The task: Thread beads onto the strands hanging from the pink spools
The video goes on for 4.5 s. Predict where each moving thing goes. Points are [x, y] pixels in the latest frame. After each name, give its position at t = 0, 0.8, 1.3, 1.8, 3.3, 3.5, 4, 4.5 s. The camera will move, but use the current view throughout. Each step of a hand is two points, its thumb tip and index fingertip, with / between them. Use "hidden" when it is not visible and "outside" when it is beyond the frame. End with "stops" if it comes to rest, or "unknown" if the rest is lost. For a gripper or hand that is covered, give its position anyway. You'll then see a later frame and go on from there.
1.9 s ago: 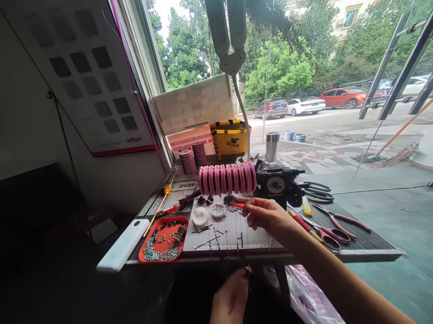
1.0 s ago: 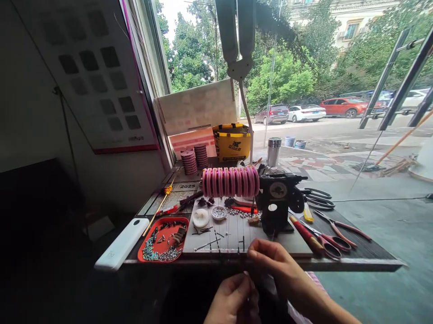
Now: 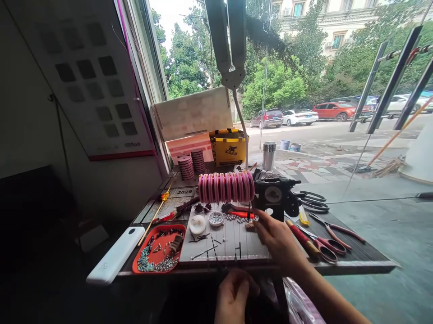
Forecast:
thin clear strand with black beads: [248, 243] [254, 241] [255, 256] [251, 253] [248, 241] stops
left hand: [251, 277]/[253, 287] [260, 254]/[266, 277] [260, 298]/[267, 294] [264, 304]/[268, 280] [252, 260]/[255, 274] [252, 263]/[258, 275] [250, 263]/[259, 277] [250, 265]/[257, 281]
right hand: [252, 220]/[249, 214] [253, 214]/[254, 220] [255, 214]/[257, 217] [252, 203]/[252, 209] [252, 208]/[253, 215] stops

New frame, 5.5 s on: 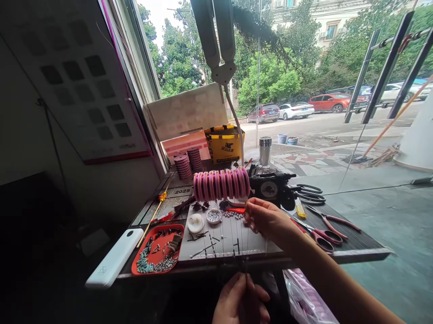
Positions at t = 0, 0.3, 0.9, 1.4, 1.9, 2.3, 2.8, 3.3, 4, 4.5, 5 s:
thin clear strand with black beads: [244, 245] [244, 243] [248, 205] [244, 230] [246, 246] hidden hidden hidden hidden hidden hidden
left hand: [247, 271]/[253, 289] [245, 269]/[256, 291] [253, 201]/[257, 206] [257, 249]/[257, 261] [252, 249]/[256, 253] [251, 256]/[249, 245] [219, 193]/[219, 175] [225, 189]/[219, 171] stops
right hand: [247, 203]/[249, 209] [246, 204]/[248, 211] [246, 204]/[248, 208] [245, 215]/[253, 222] [249, 241]/[251, 248] [256, 224]/[253, 224] [232, 166]/[232, 170] [232, 166]/[230, 168] [232, 172]/[234, 173] stops

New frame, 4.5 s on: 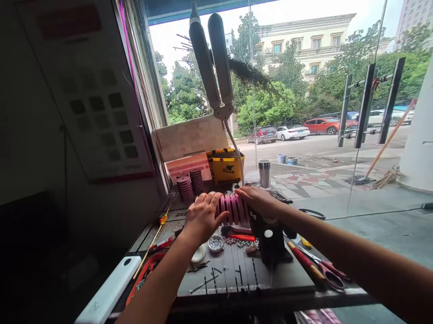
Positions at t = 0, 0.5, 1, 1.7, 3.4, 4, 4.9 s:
left hand: [231, 213]/[222, 195] [232, 214]/[223, 195] [232, 212]/[223, 195] [233, 205]/[225, 196] [229, 201]/[223, 200] [223, 199]/[224, 192] [245, 268]/[249, 274]
right hand: [235, 199]/[237, 198] [236, 199]/[236, 199] [244, 192]/[241, 191] [231, 200]/[232, 197] [226, 192]/[226, 192] [225, 199]/[226, 198] [226, 199]/[227, 197]

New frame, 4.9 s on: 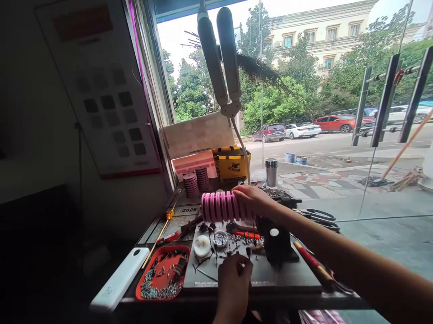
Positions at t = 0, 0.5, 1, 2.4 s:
left hand: [249, 262]/[253, 268] [228, 208]/[221, 191] [227, 208]/[221, 192] [246, 254]/[253, 241]
right hand: [232, 195]/[232, 193] [294, 190]/[295, 179] [300, 209]/[299, 201] [230, 196]/[232, 196]

